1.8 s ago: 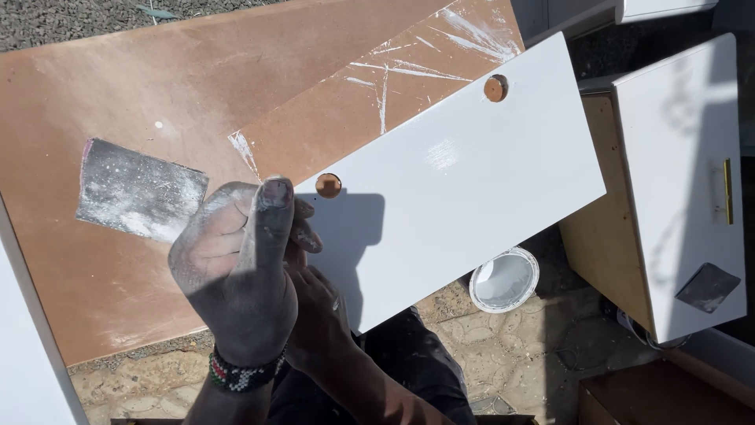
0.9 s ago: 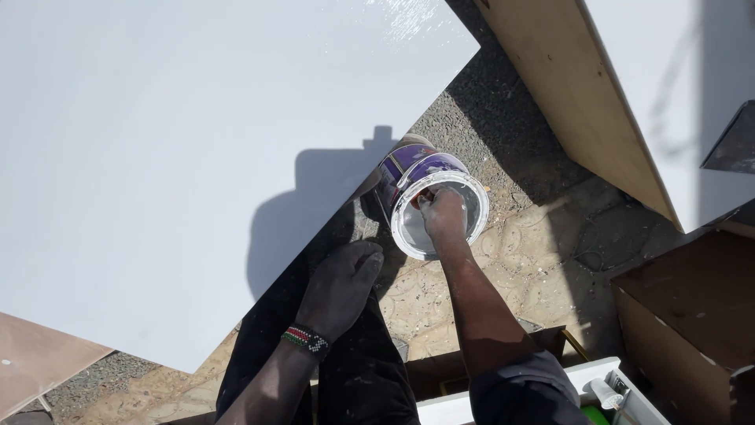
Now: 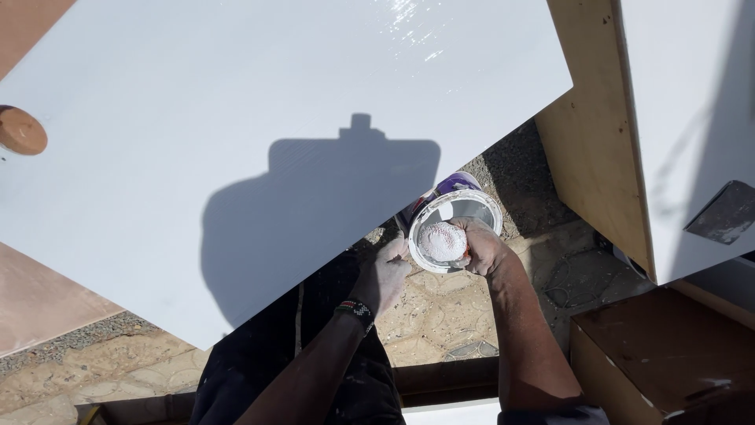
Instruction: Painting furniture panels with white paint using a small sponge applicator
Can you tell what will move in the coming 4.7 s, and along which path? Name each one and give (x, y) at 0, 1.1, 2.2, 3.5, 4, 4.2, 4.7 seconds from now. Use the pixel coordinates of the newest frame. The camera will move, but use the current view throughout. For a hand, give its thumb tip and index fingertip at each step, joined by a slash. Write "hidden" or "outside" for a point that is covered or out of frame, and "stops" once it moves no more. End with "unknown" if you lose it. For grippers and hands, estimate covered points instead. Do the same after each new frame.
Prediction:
orange sponge applicator with white paint: (442, 242) (166, 117) outside (13, 104) outside outside (122, 86)
left hand: (407, 266)/(403, 234) outside outside unknown
right hand: (447, 249)/(449, 237) (195, 118)/(198, 125) outside (25, 140)/(11, 115) outside outside (127, 49)/(145, 50)

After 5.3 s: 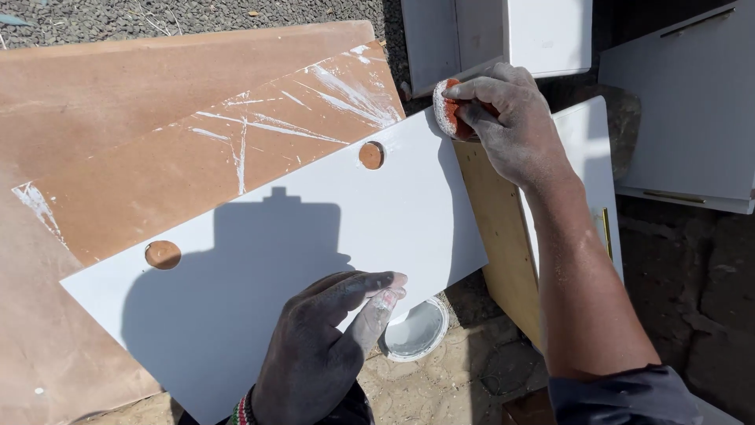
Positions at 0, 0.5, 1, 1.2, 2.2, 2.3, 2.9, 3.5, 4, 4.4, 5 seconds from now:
orange sponge applicator with white paint: (453, 109) (444, 120) (476, 260) (481, 302) (494, 216) (495, 221) (395, 323) (389, 324) (390, 340) (384, 334) (393, 331)
left hand: (381, 299)/(398, 283) (489, 336)/(472, 327) (477, 348)/(458, 307) (476, 371)/(460, 375) (38, 339)/(80, 346) (70, 352)/(103, 358) (377, 369)/(372, 347) (371, 346)/(361, 328) (357, 346)/(359, 320) (365, 343)/(369, 319) (369, 334)/(371, 314)
right hand: (476, 117)/(456, 102) (454, 117)/(447, 116) (478, 253)/(464, 250) (492, 298)/(474, 290) (497, 254)/(488, 213) (504, 258)/(500, 218) (394, 332)/(399, 320) (398, 328)/(392, 329) (401, 346)/(397, 335) (386, 331)/(385, 327) (397, 335)/(395, 327)

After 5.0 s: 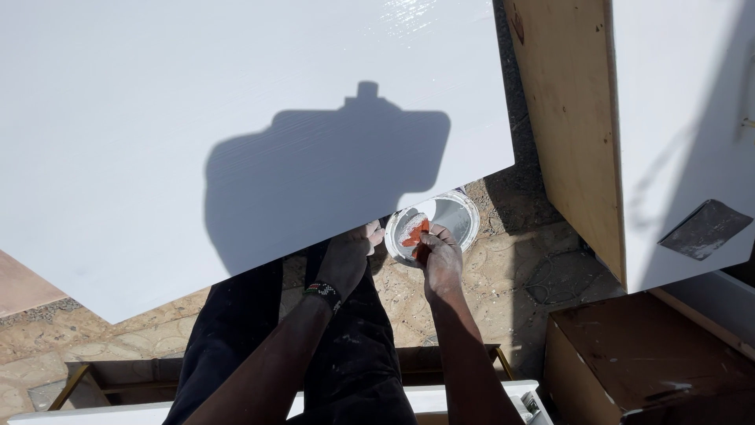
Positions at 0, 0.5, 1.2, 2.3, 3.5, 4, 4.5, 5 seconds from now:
orange sponge applicator with white paint: (415, 234) (423, 247) (422, 213) (398, 261) outside outside outside outside
left hand: (380, 236)/(385, 213) (374, 236)/(383, 217) (386, 244)/(389, 219) (38, 353)/(145, 312) outside outside outside outside
right hand: (420, 239)/(418, 229) (426, 244)/(427, 247) (422, 211)/(422, 216) (390, 310)/(405, 215) outside outside outside (126, 308)/(143, 313)

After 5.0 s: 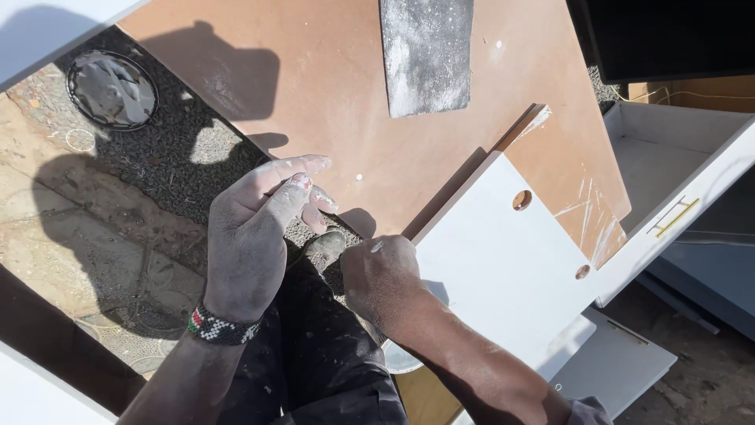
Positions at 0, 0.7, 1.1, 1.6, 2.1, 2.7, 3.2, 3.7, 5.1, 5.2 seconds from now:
orange sponge applicator with white paint: (489, 243) (489, 331) (592, 366) (577, 329) (573, 322) (583, 312) hidden hidden hidden hidden
glossy white panel with two hinge holes: (495, 266) (495, 266) (495, 266) (488, 264) (495, 264) (462, 257) (417, 250) outside hidden hidden
left hand: (301, 187)/(323, 161) (372, 273)/(389, 260) (413, 183)/(391, 181) (421, 155)/(409, 174) (411, 150)/(394, 168) (322, 147)/(336, 171) (6, 143)/(119, 162) unknown
right hand: (369, 282)/(369, 292) (502, 354)/(490, 323) (578, 376)/(576, 364) (573, 321)/(559, 325) (566, 322)/(556, 315) (572, 314)/(570, 299) unknown

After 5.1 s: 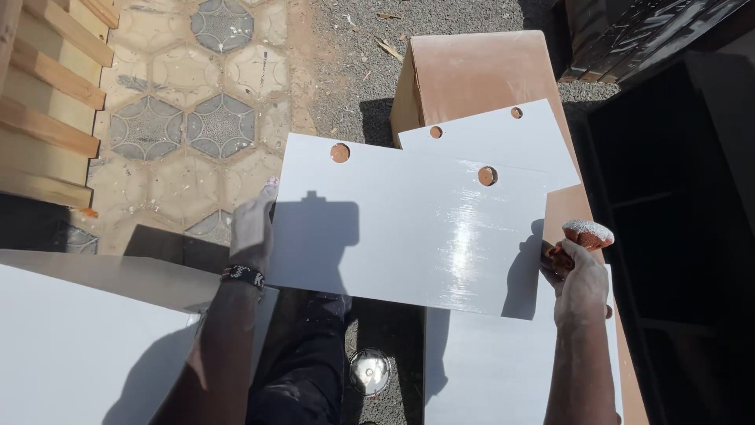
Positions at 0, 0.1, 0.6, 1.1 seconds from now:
orange sponge applicator with white paint: (585, 237) (576, 180) (537, 40) (547, 34)
glossy white panel with two hinge holes: (407, 227) (409, 183) (418, 54) (429, 52)
left hand: (271, 201)/(276, 191) (282, 167)/(284, 172) (325, 33)/(329, 46) (342, 31)/(348, 45)
right hand: (564, 243)/(559, 242) (557, 189)/(555, 187) (523, 50)/(525, 48) (535, 43)/(533, 45)

